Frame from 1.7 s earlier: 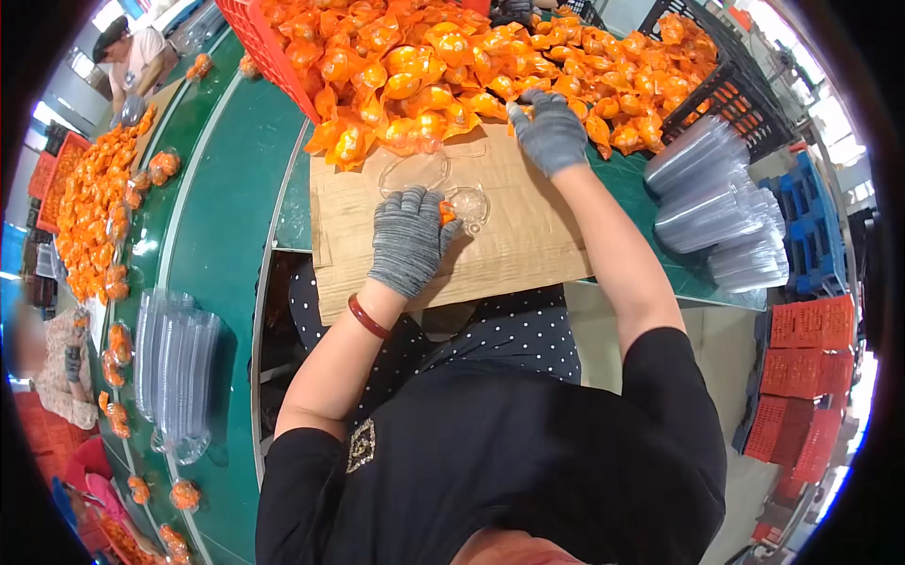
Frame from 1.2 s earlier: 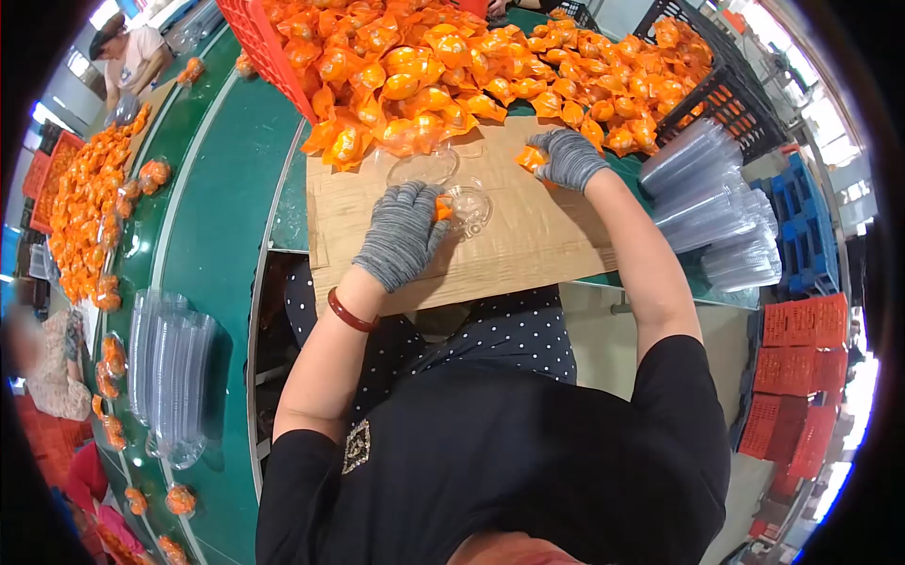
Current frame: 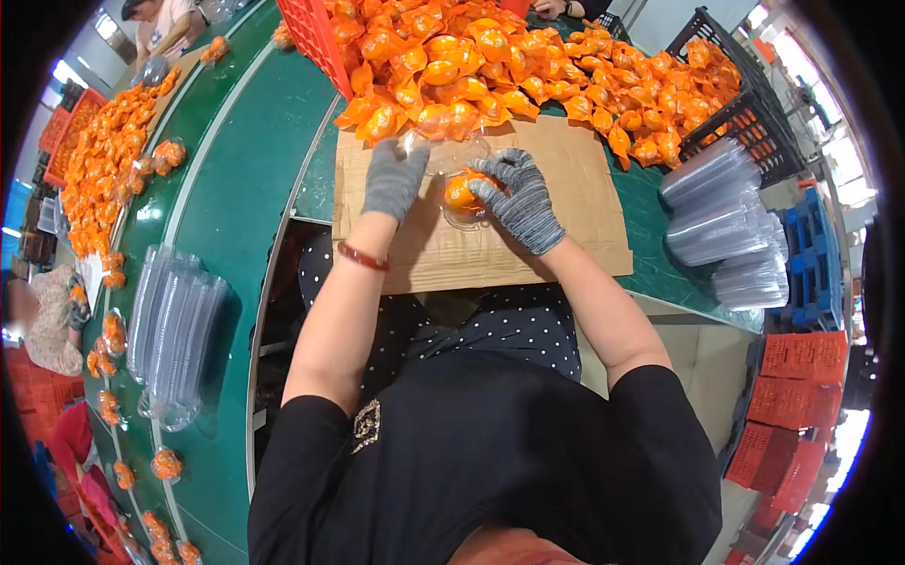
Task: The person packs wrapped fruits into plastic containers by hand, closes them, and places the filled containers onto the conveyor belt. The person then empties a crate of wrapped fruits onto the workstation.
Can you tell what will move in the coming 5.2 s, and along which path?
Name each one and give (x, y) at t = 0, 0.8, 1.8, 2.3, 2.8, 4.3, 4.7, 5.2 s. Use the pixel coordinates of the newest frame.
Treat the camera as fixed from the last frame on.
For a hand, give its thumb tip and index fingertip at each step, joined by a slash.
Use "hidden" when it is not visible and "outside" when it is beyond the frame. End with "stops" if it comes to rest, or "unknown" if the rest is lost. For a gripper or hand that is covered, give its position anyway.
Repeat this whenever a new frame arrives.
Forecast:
clear plastic clamshell container: (460, 181) (468, 185) (222, 152) (151, 206) stops
orange wrapped fruit: (458, 191) (461, 181) (238, 157) (151, 216) stops
orange wrapped fruit: (479, 186) (479, 181) (221, 138) (161, 191) stops
orange wrapped fruit: hidden hidden hidden hidden hidden hidden (456, 169) (463, 187)
left hand: (420, 150)/(398, 139) (457, 211)/(453, 189) (224, 141)/(227, 147) (212, 148)/(206, 149) (447, 144)/(455, 133) (459, 190)/(442, 152) (468, 184)/(456, 137) (469, 204)/(457, 172)
right hand: (477, 188)/(484, 162) (484, 209)/(485, 161) (392, 179)/(383, 147) (510, 223)/(506, 202) (744, 218)/(759, 224) (541, 105)/(554, 103) (552, 170)/(543, 142) (615, 153)/(621, 136)

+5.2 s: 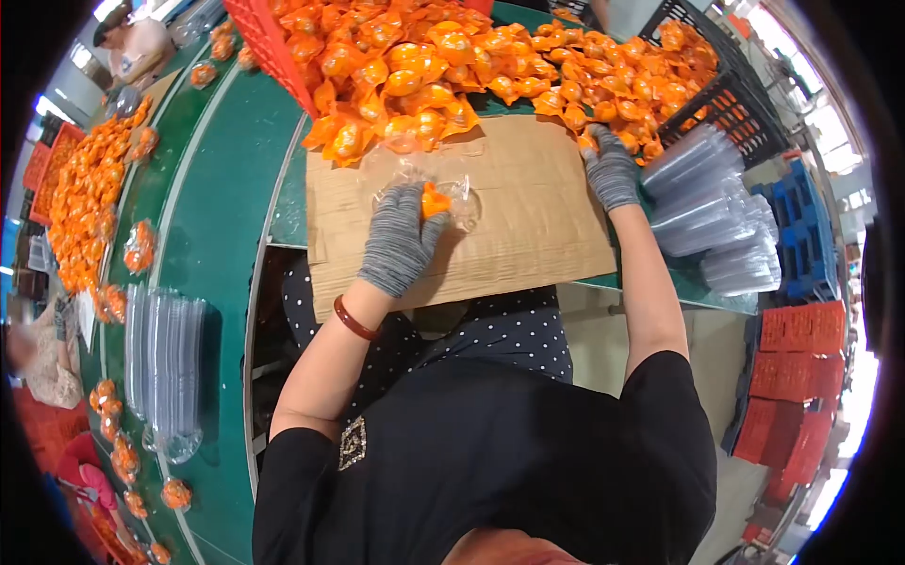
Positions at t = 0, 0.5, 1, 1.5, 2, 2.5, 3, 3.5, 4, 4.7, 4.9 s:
clear plastic clamshell container: (434, 195) (434, 195) (434, 195) (434, 195) (434, 195) (434, 195) (440, 192) (441, 211) (443, 213) (418, 201) (406, 192)
orange wrapped fruit: (433, 202) (469, 210) (470, 213) (446, 209) (447, 206) (451, 201) (437, 207) (433, 217) (437, 222) (412, 198) (404, 188)
orange wrapped fruit: (588, 141) (589, 173) (519, 164) (493, 172) (466, 193) (464, 193) (459, 201) (453, 198) (450, 193) (430, 183) (420, 175)
left hand: (440, 219)/(425, 187) (457, 224)/(454, 193) (461, 227)/(460, 193) (454, 218)/(441, 188) (455, 218)/(442, 185) (455, 218)/(446, 180) (406, 168)/(388, 153) (448, 228)/(443, 191) (452, 238)/(443, 196) (424, 216)/(420, 195) (410, 215)/(416, 191)
right hand: (590, 148)/(595, 130) (572, 191)/(590, 155) (508, 176)/(505, 147) (487, 188)/(494, 151) (464, 200)/(478, 180) (466, 194)/(479, 182) (454, 212)/(467, 183) (453, 215)/(466, 183) (465, 204)/(470, 179) (448, 215)/(444, 190) (440, 213)/(431, 194)

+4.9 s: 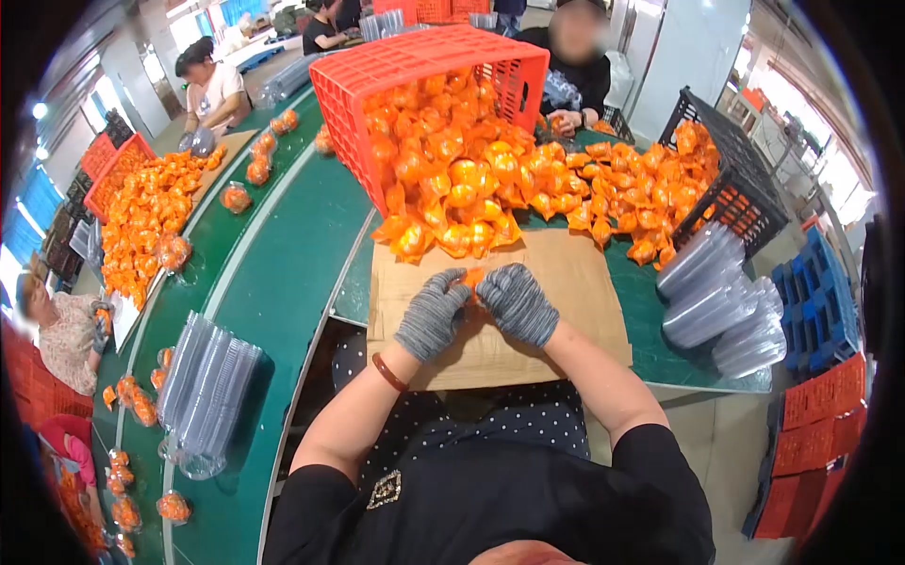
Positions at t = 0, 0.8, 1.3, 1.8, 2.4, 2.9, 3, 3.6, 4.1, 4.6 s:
clear plastic clamshell container: (474, 287) (189, 264) stops
red plastic crate: (424, 106) (424, 106) (440, 97) (431, 105) (433, 108) (424, 112) (423, 112) (402, 125) stops
orange wrapped fruit: (465, 285) (176, 261) hidden hidden hidden hidden hidden hidden hidden hidden
orange wrapped fruit: (478, 277) (190, 247) hidden hidden hidden hidden hidden hidden hidden hidden
left hand: (461, 309)/(469, 290) (299, 169)/(270, 181) (364, 116)/(353, 79) (357, 124)/(348, 93) (332, 133)/(331, 99) (306, 138)/(303, 103) (304, 137)/(302, 103) (424, 299)/(375, 246) (450, 260)/(422, 212) (402, 287)/(369, 248)
right hand: (486, 310)/(480, 294) (492, 318)/(493, 305) (491, 321)/(495, 294) (467, 261)/(502, 207) (474, 262)/(501, 213) (478, 259)/(500, 215) (476, 258)/(499, 214) (468, 261)/(492, 214) (469, 260)/(494, 214) (681, 269)/(706, 253)

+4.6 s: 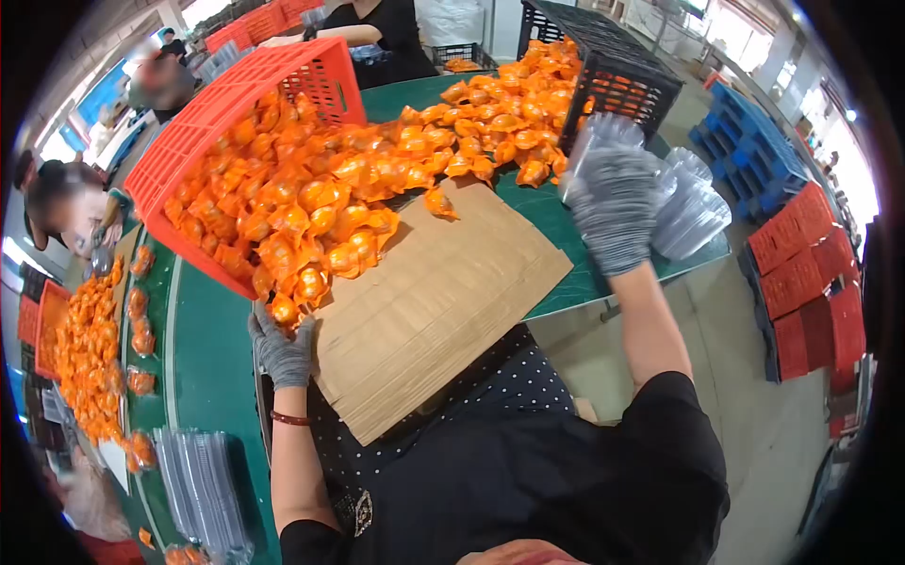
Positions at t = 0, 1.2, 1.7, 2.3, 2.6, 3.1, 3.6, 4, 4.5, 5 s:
clear plastic clamshell container: hidden (385, 302) (392, 300) (392, 300) (392, 300) (392, 300) (392, 300) (392, 300) (392, 300) (425, 284)
orange wrapped fruit: hidden hidden (272, 252) (375, 306) (404, 303) (422, 312) (404, 309) (404, 305) stops
orange wrapped fruit: hidden hidden (437, 188) (423, 279) (430, 282) (437, 293) (428, 291) (428, 292) (427, 295) (435, 306)
left hand: (306, 320)/(259, 299) (424, 351)/(396, 302) (285, 252)/(250, 250) (396, 313)/(341, 290) (412, 328)/(398, 289) (425, 327)/(411, 303) (417, 332)/(390, 308) (422, 324)/(392, 304) (410, 330)/(401, 307) (448, 334)/(433, 299)
right hand: (566, 183)/(591, 154) (421, 298)/(412, 282) (427, 203)/(437, 174) (424, 296)/(428, 273) (428, 297)/(425, 273) (442, 296)/(428, 278) (439, 304)/(427, 278) (433, 305)/(422, 279) (428, 313)/(435, 284) (450, 308)/(441, 280)

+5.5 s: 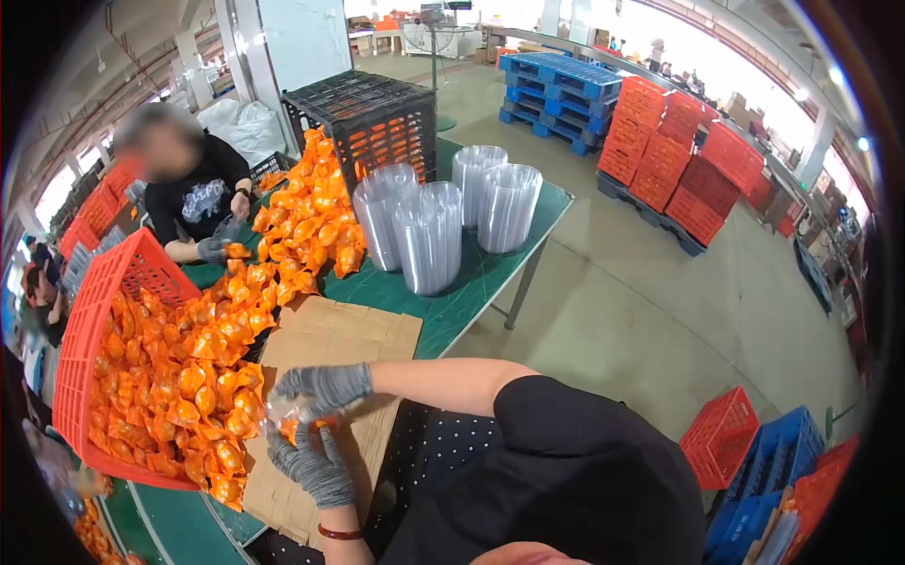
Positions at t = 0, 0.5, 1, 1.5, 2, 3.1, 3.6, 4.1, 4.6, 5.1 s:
clear plastic clamshell container: (293, 417) (303, 423) (303, 425) (281, 435) (270, 439) (265, 447) (174, 557) outside stops
orange wrapped fruit: (288, 428) (298, 426) (298, 427) (265, 452) (258, 451) (256, 456) outside outside stops
orange wrapped fruit: (320, 420) (312, 409) (305, 416) (284, 427) (271, 434) (268, 438) (166, 541) outside stops
left hand: (321, 431)/(297, 416) (300, 451)/(277, 446) (310, 437)/(286, 424) (307, 440)/(287, 431) (302, 437)/(283, 428) (300, 437)/(290, 429) (180, 553)/(176, 537) (166, 547)/(165, 545) (187, 529)/(183, 497) (186, 550)/(183, 517)
right hand: (304, 421)/(273, 402) (316, 419)/(294, 405) (322, 429)/(297, 408) (310, 429)/(290, 391) (309, 425)/(293, 404) (312, 428)/(296, 413) (337, 406)/(311, 378) (363, 264)/(371, 235) (433, 202)/(429, 195) (383, 199)/(388, 178)

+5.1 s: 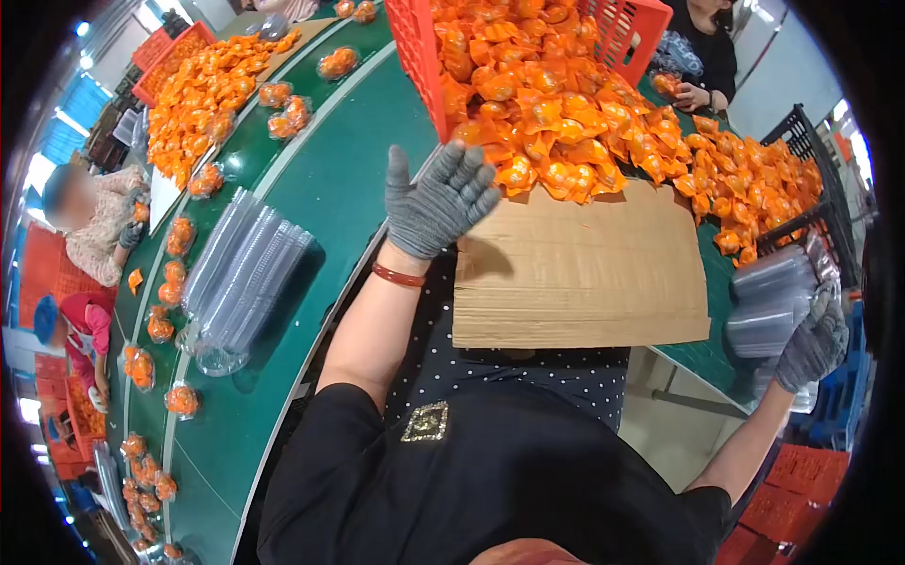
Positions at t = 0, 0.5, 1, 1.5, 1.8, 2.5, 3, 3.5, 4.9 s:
clear plastic clamshell container: (824, 275) (565, 253) (571, 258) (571, 258) (571, 258) (571, 258) (515, 385) (494, 387) (544, 373)
orange wrapped fruit: hidden hidden hidden (522, 168) (516, 162) (530, 215) (511, 332) (521, 279) hidden
orange wrapped fruit: hidden hidden (608, 176) (613, 162) (653, 186) (601, 243) (548, 308) (519, 359) (573, 338)
left hand: (391, 150)/(459, 141) (482, 156)/(486, 157) (507, 184)/(529, 165) (516, 186)/(530, 160) (508, 175)/(514, 151) (536, 234)/(538, 192) (512, 331)/(524, 320) (534, 289)/(536, 261) (549, 343)/(570, 332)
right hand: (821, 300)/(830, 298) (547, 302)/(557, 289) (613, 193)/(618, 174) (624, 170)/(628, 163) (672, 199)/(670, 192) (609, 262)/(616, 248) (559, 333)/(566, 321) (528, 380)/(518, 357) (585, 356)/(571, 337)

